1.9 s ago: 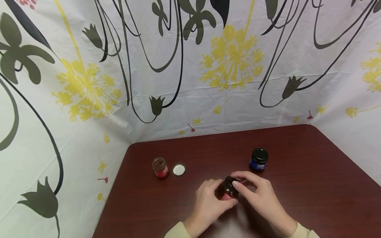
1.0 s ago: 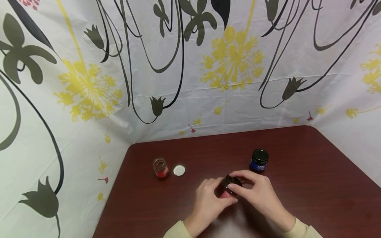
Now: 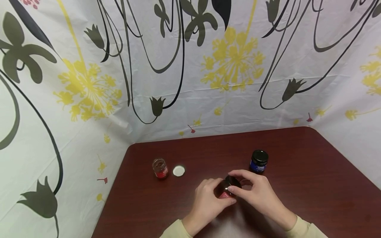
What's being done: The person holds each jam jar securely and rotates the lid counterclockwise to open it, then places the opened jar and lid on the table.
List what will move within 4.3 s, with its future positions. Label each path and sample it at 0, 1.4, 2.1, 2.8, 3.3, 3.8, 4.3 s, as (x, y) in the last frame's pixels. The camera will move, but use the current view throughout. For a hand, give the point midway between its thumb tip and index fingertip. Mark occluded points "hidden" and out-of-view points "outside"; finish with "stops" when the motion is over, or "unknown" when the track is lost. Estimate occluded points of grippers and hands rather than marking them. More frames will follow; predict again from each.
small jam jar with pink label: (226, 190) (225, 189) (223, 186) (221, 181) (219, 178) (216, 176) (214, 174)
black jar lid with white inside: (233, 182) (236, 182) (239, 181) (243, 182) (245, 183) (246, 185) (247, 187)
left hand: (235, 191) (234, 191) (230, 186) (228, 182) (225, 179) (222, 178) (220, 174)
right hand: (233, 182) (235, 181) (238, 181) (242, 183) (244, 184) (246, 185) (248, 188)

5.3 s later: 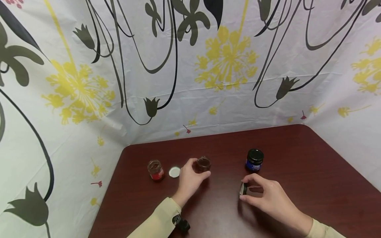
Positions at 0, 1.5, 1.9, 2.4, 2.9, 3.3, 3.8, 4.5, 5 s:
small jam jar with pink label: (202, 167) (193, 159) (191, 159) stops
black jar lid with white inside: (243, 189) (240, 199) (240, 200) (239, 200) (237, 200) (236, 197) (233, 191) (225, 180) (219, 175)
left hand: (208, 167) (198, 158) (196, 157) stops
right hand: (246, 190) (244, 200) (244, 202) (243, 203) (242, 202) (241, 199) (238, 193) (230, 181) (224, 176)

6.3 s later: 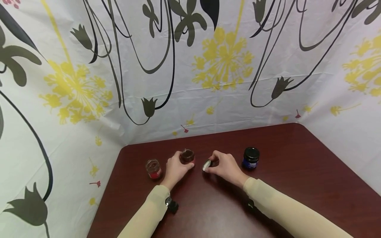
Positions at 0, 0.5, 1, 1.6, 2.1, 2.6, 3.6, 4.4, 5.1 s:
right hand: (212, 166) (209, 165) (208, 165) (207, 163) (205, 162) (204, 162) (204, 164) (204, 165) (207, 163)

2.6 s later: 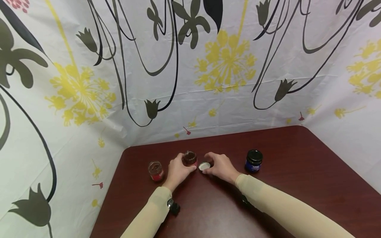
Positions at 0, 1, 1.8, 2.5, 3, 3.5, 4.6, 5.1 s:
left hand: (195, 162) (195, 163) (195, 162) (196, 161) (193, 157) (190, 151) (219, 149) (233, 152)
right hand: (207, 164) (206, 166) (207, 167) (209, 165) (214, 166) (225, 168) (250, 172) (259, 173)

